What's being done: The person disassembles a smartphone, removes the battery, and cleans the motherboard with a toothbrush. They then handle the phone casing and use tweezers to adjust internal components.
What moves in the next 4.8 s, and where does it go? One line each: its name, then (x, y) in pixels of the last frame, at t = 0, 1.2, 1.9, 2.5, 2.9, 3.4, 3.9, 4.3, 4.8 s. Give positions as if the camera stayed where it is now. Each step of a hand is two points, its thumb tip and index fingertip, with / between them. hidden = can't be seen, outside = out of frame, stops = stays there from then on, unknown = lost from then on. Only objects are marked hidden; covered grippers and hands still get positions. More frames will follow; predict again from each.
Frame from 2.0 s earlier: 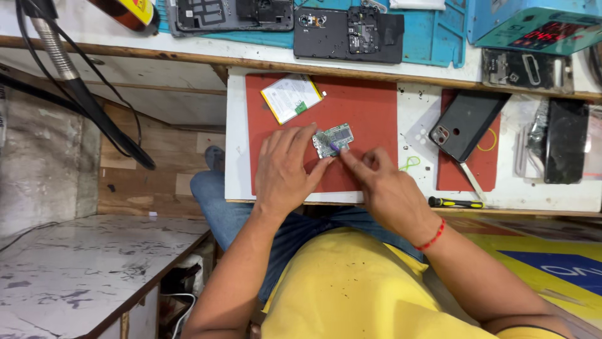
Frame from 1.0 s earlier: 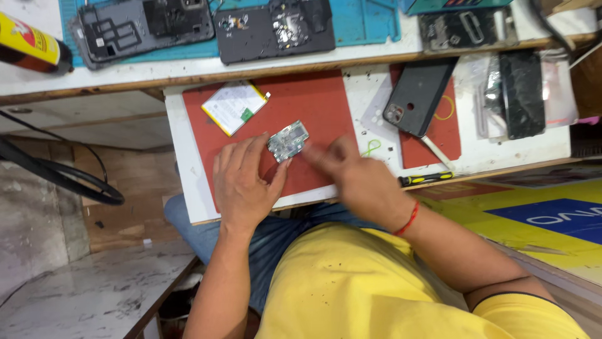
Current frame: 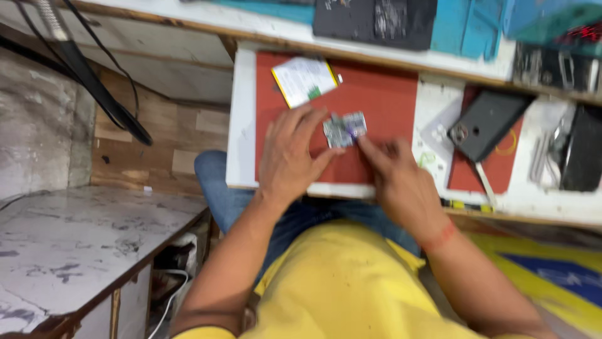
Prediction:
purple toothbrush: (356, 135) (356, 137) (369, 127) (360, 137) (354, 154) (348, 145) (347, 142) (356, 142) (347, 152)
left hand: (338, 150)/(323, 108) (339, 150)/(328, 121) (339, 149)/(326, 116) (339, 149)/(325, 115) (341, 152)/(324, 108) (337, 151)/(327, 114) (341, 153)/(328, 116) (340, 155)/(335, 119) (346, 156)/(332, 124)
right hand: (378, 177)/(356, 142) (386, 165)/(371, 135) (392, 167)/(374, 137) (387, 169)/(369, 139) (383, 173)/(361, 140) (386, 172)/(364, 141) (380, 168)/(364, 140) (383, 174)/(363, 142) (389, 178)/(367, 141)

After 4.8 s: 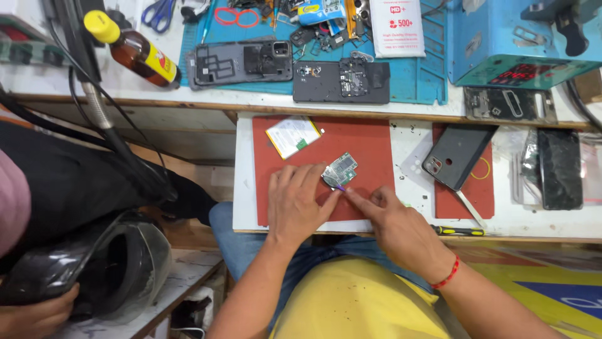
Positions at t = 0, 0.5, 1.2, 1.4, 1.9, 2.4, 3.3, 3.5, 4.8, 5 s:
purple toothbrush: (339, 187) (347, 173) (355, 162) (342, 184) (337, 188) (348, 171) (351, 158) (350, 183) (343, 181) (340, 180)
right hand: (379, 208)/(355, 177) (375, 208)/(350, 173) (385, 206)/(360, 173) (374, 205)/(346, 174) (378, 202)/(355, 172) (372, 194)/(355, 167) (374, 193)/(358, 165) (380, 207)/(357, 178) (381, 197)/(357, 169) (378, 202)/(356, 174)

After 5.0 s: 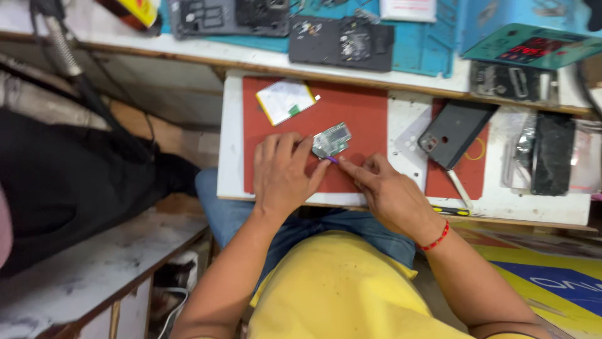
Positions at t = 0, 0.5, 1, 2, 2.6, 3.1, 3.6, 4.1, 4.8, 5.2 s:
purple toothbrush: (332, 159) (331, 147) (345, 180) (352, 141) (334, 166) (338, 164) (346, 141) (346, 137) (344, 144) (331, 161)
left hand: (325, 161)/(310, 140) outside/(403, 280) outside/(400, 292) (328, 168)/(311, 144) (328, 171)/(312, 150) (326, 169)/(310, 144) (327, 170)/(310, 149) (324, 169)/(309, 148) (327, 171)/(310, 149) (329, 172)/(308, 146)
right hand: (370, 183)/(350, 153) (360, 174)/(343, 152) (366, 198)/(347, 177) (376, 177)/(355, 149) (374, 195)/(351, 166) (365, 182)/(347, 155) (366, 178)/(349, 150) (365, 178)/(348, 151) (366, 184)/(347, 156) (360, 186)/(339, 159)

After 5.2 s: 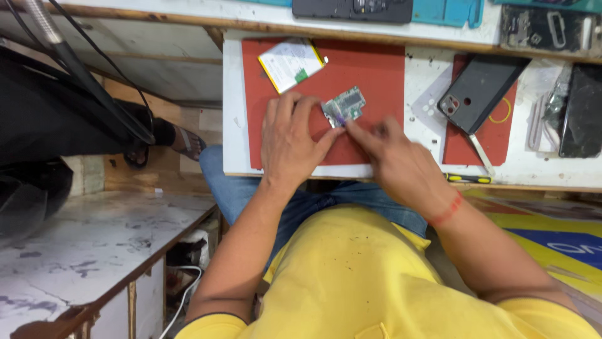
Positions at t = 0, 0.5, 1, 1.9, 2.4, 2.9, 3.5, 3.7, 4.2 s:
purple toothbrush: (342, 121) (341, 129) (349, 122) (345, 128) (343, 122) (353, 114) (358, 116) (352, 122) (343, 127)
right hand: (374, 148)/(352, 119) (381, 151)/(359, 119) (377, 144)/(360, 115) (389, 152)/(365, 121) (379, 146)/(360, 119) (384, 156)/(364, 126) (390, 152)/(368, 119) (381, 150)/(362, 120) (385, 150)/(361, 119)

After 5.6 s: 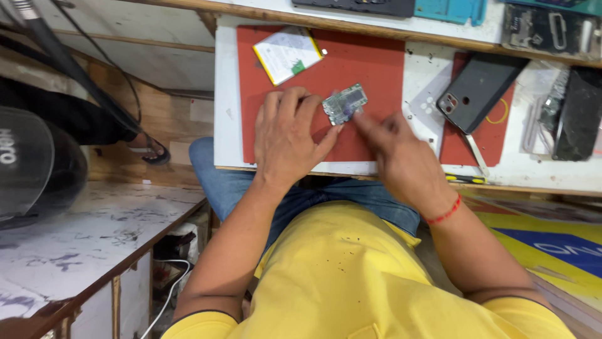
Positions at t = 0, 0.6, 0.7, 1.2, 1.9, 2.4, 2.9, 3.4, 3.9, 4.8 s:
purple toothbrush: (350, 110) (345, 123) (363, 117) (365, 109) (362, 100) (371, 98) (346, 120) (338, 121) (355, 118) (346, 116)
right hand: (377, 145)/(357, 115) (377, 150)/(356, 119) (384, 144)/(365, 113) (384, 144)/(368, 110) (387, 141)/(367, 107) (390, 148)/(370, 112) (387, 149)/(363, 116) (371, 144)/(347, 112) (384, 144)/(370, 113) (381, 140)/(362, 106)

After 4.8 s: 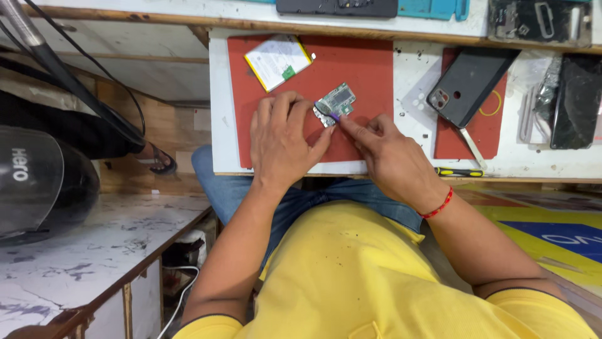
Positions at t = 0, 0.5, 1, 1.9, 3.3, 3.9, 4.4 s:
purple toothbrush: (335, 117) (340, 123) (348, 95) (347, 101) (340, 117) (346, 105) (361, 102)

